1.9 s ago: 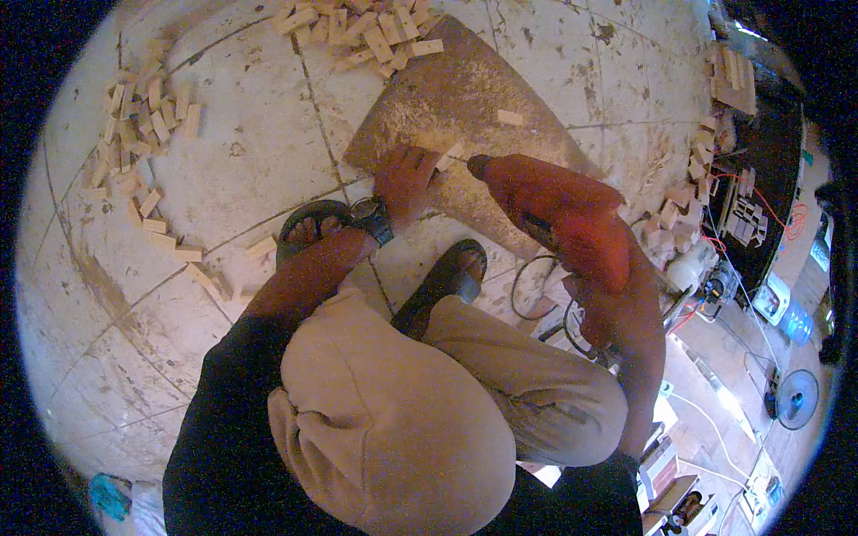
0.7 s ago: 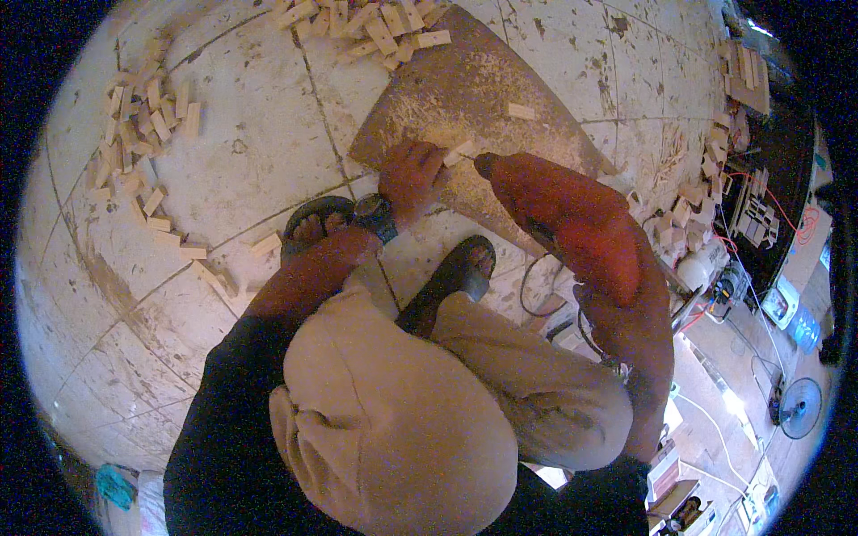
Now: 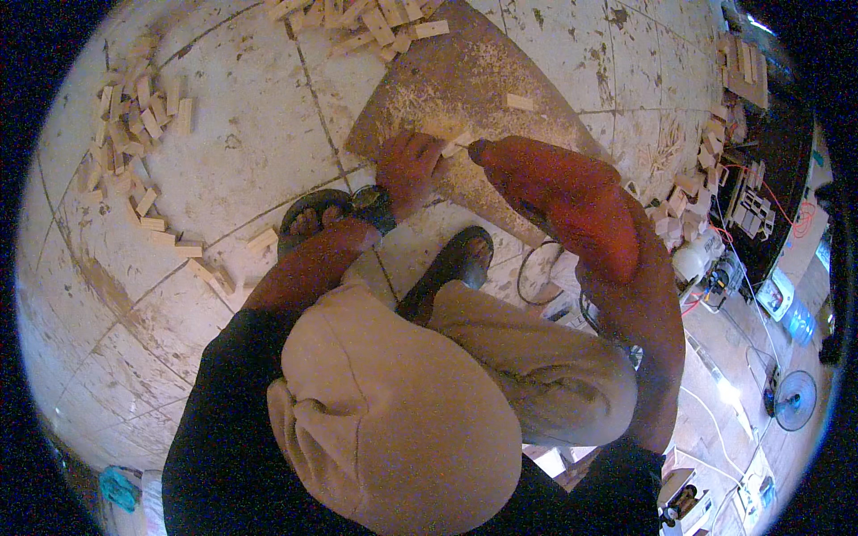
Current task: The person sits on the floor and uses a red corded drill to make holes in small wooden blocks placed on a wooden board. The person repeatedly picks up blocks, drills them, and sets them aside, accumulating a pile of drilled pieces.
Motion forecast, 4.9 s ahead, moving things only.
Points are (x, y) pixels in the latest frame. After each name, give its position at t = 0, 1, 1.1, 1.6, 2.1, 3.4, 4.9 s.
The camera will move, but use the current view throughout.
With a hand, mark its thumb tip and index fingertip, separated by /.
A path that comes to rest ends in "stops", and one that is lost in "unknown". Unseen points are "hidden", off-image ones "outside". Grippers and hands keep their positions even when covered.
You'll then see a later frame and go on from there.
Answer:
red corded drill: (563, 194) (550, 189) (555, 194) (578, 213) (568, 211) (556, 196) (607, 224)
left hand: (444, 164)/(443, 146) (446, 157)/(443, 146) (446, 157)/(443, 146) (445, 155)/(438, 143) (444, 153)/(435, 145) (440, 165)/(437, 149) (471, 86)/(469, 56)
right hand: (583, 266)/(607, 186) (569, 251)/(580, 187) (573, 266)/(593, 195) (592, 294)/(620, 229) (584, 288)/(613, 219) (581, 270)/(601, 193) (608, 289)/(635, 235)

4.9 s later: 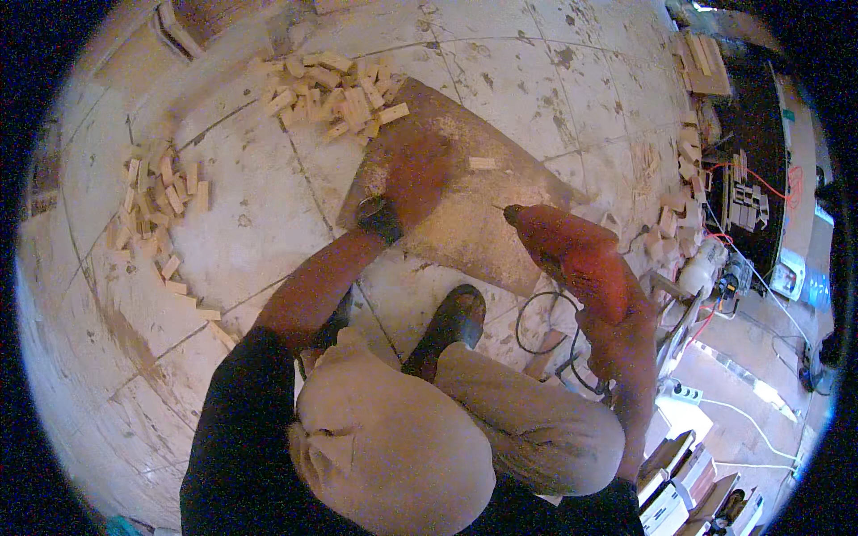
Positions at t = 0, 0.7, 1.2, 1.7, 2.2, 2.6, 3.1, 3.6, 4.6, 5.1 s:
red corded drill: (574, 252) (521, 256) (522, 255) (518, 258) (522, 256) (515, 253) (509, 252) (492, 248) (530, 254) (531, 250)
small wooden block: (483, 163) (426, 222) (429, 220) (429, 220) (429, 219) (429, 220) (430, 219) stops
left hand: (441, 156)/(435, 130) (419, 239)/(413, 220) (424, 237)/(415, 218) (424, 237)/(416, 220) (426, 240)/(415, 222) (424, 238)/(417, 221) (425, 235)/(419, 219) (419, 233)/(421, 217) (430, 225)/(423, 217) (431, 228)/(424, 219)
right hand: (588, 312)/(605, 255) (553, 323)/(564, 254) (548, 319)/(568, 249) (544, 322)/(564, 246) (552, 321)/(565, 251) (548, 309)/(553, 242) (538, 310)/(547, 239) (524, 309)/(529, 232) (555, 317)/(573, 249) (558, 316)/(576, 249)

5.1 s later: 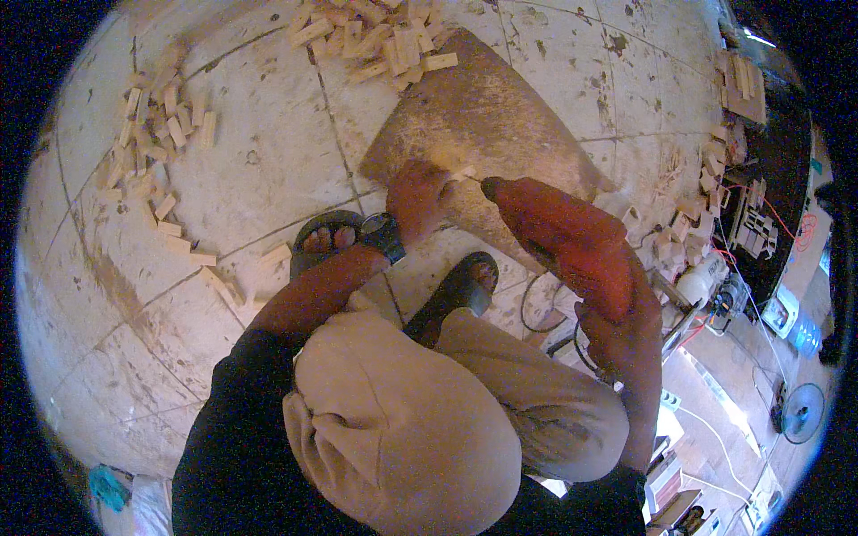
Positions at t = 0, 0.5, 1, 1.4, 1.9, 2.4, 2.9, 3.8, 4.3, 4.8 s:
red corded drill: (566, 234) (554, 234) (548, 224) (546, 222) (542, 220) (594, 236) (573, 227) (578, 236) (591, 265) (583, 265)
small wooden block: (460, 174) (457, 177) (455, 178) (456, 173) (460, 175) (448, 91) (468, 101) stops
left hand: (453, 188)/(447, 177) (450, 192)/(445, 178) (454, 191)/(448, 178) (452, 186)/(446, 173) (452, 186)/(443, 177) (441, 116)/(426, 103) (285, 147)/(257, 123) (247, 142)/(221, 125) (496, 189)/(487, 150) (430, 167)/(443, 145)
right hand: (581, 308)/(609, 243) (579, 302)/(600, 232) (570, 287)/(588, 214) (563, 282)/(585, 209) (560, 286)/(584, 208) (595, 306)/(623, 247) (588, 286)/(609, 228) (590, 301)/(612, 241) (596, 331)/(623, 274) (586, 328)/(618, 271)

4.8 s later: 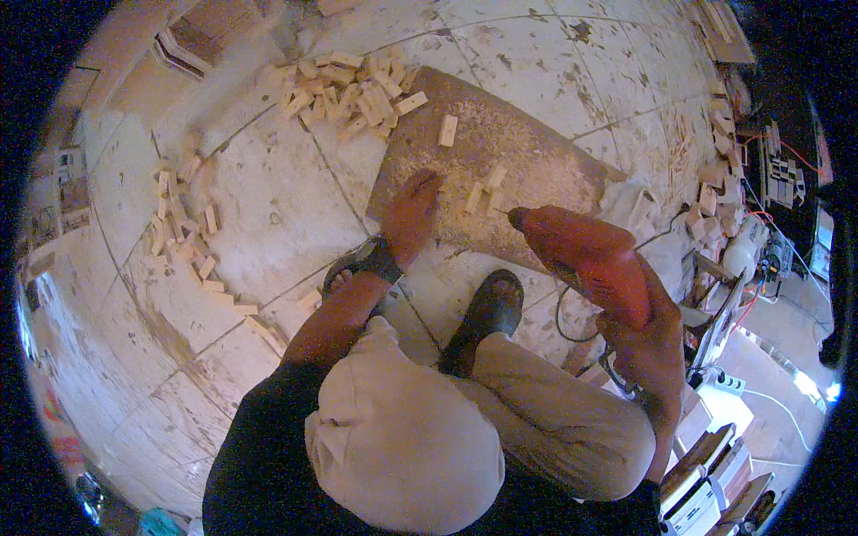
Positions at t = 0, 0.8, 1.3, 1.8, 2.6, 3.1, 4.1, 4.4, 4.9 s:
red corded drill: (587, 256) (545, 247) (544, 246) (547, 244) (531, 244) (520, 250) (538, 240) (561, 247) (562, 248)
small wooden block: hidden (450, 210) (454, 210) (455, 211) (455, 212) (457, 209) (468, 211) (466, 209) (455, 211)
left hand: (436, 200)/(442, 177) (441, 225)/(444, 202) (450, 225)/(442, 204) (448, 224)/(444, 203) (444, 226)/(446, 207) (447, 222)/(448, 208) (459, 218)/(454, 210) (459, 230)/(455, 214) (454, 212)/(450, 205)
right hand: (603, 319)/(626, 254) (575, 316)/(590, 241) (572, 312)/(588, 237) (576, 310)/(591, 232) (566, 301)/(572, 221) (554, 299)/(552, 223) (579, 312)/(583, 236) (593, 324)/(609, 260) (587, 323)/(609, 266)

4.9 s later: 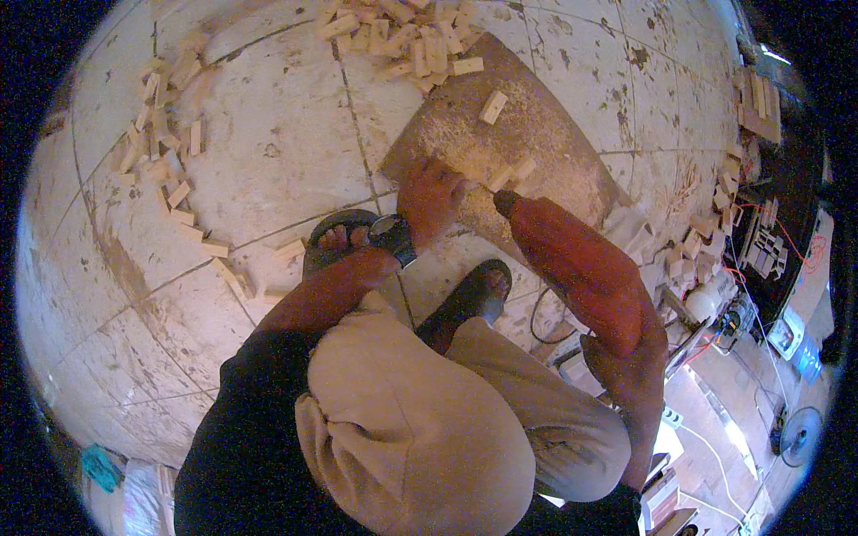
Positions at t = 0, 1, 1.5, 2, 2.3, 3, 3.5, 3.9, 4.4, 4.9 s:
red corded drill: (576, 263) (569, 258) (554, 246) (558, 247) (595, 262) (603, 276) (573, 263) stops
small wooden block: (465, 188) (465, 187) (466, 185) (470, 184) (472, 183) (464, 96) stops
small wooden block: (500, 177) (500, 177) (500, 177) (500, 177) (500, 177) (503, 189) (469, 183) stops
left hand: (463, 188)/(460, 179) (455, 199)/(454, 183) (453, 199)/(455, 182) (455, 190)/(456, 181) (460, 192)/(457, 182) (486, 190)/(476, 178) (460, 197)/(454, 178) stops
right hand: (585, 341)/(615, 292) (583, 328)/(612, 260) (578, 311)/(598, 238) (570, 320)/(601, 233) (609, 356)/(636, 295) (599, 348)/(635, 290) (577, 335)/(616, 264) (571, 339)/(610, 268) (577, 334)/(616, 265) (584, 335)/(617, 269)

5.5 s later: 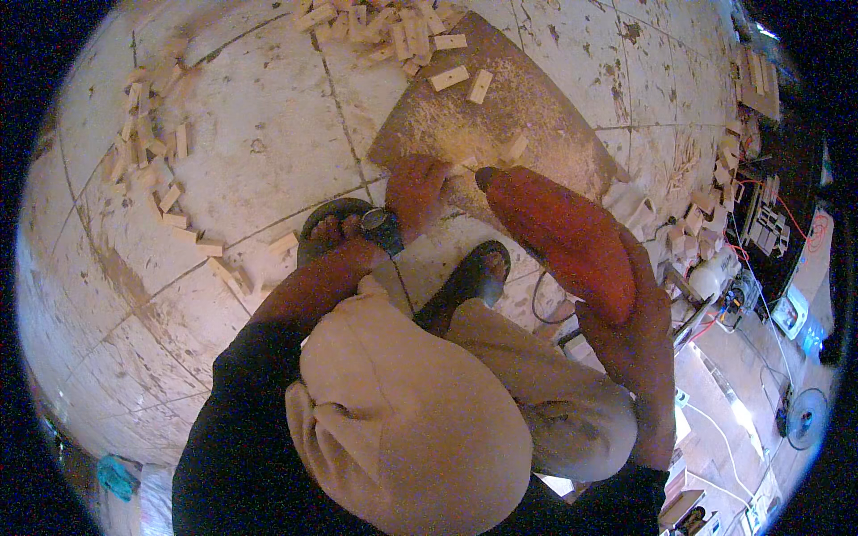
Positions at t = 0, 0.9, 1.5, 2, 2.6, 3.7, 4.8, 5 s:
red corded drill: (564, 233) (550, 219) (547, 208) (588, 240) (574, 239) (557, 224) (629, 237) (627, 242)
small wooden block: (461, 166) (461, 171) (467, 165) (470, 164) (470, 169) (470, 173) (468, 167) (438, 81)
left hand: (451, 185)/(448, 167) (449, 185)/(452, 168) (455, 181)/(450, 172) (452, 179)/(452, 169) (458, 183)/(455, 161) (457, 190)/(457, 167) (454, 180)/(448, 163) (440, 112)/(415, 90)
right hand: (586, 305)/(612, 221) (583, 285)/(593, 202) (570, 281)/(588, 197) (595, 320)/(635, 237) (590, 314)/(615, 241) (580, 290)/(599, 209) (627, 316)/(660, 259) (622, 315)/(656, 260)

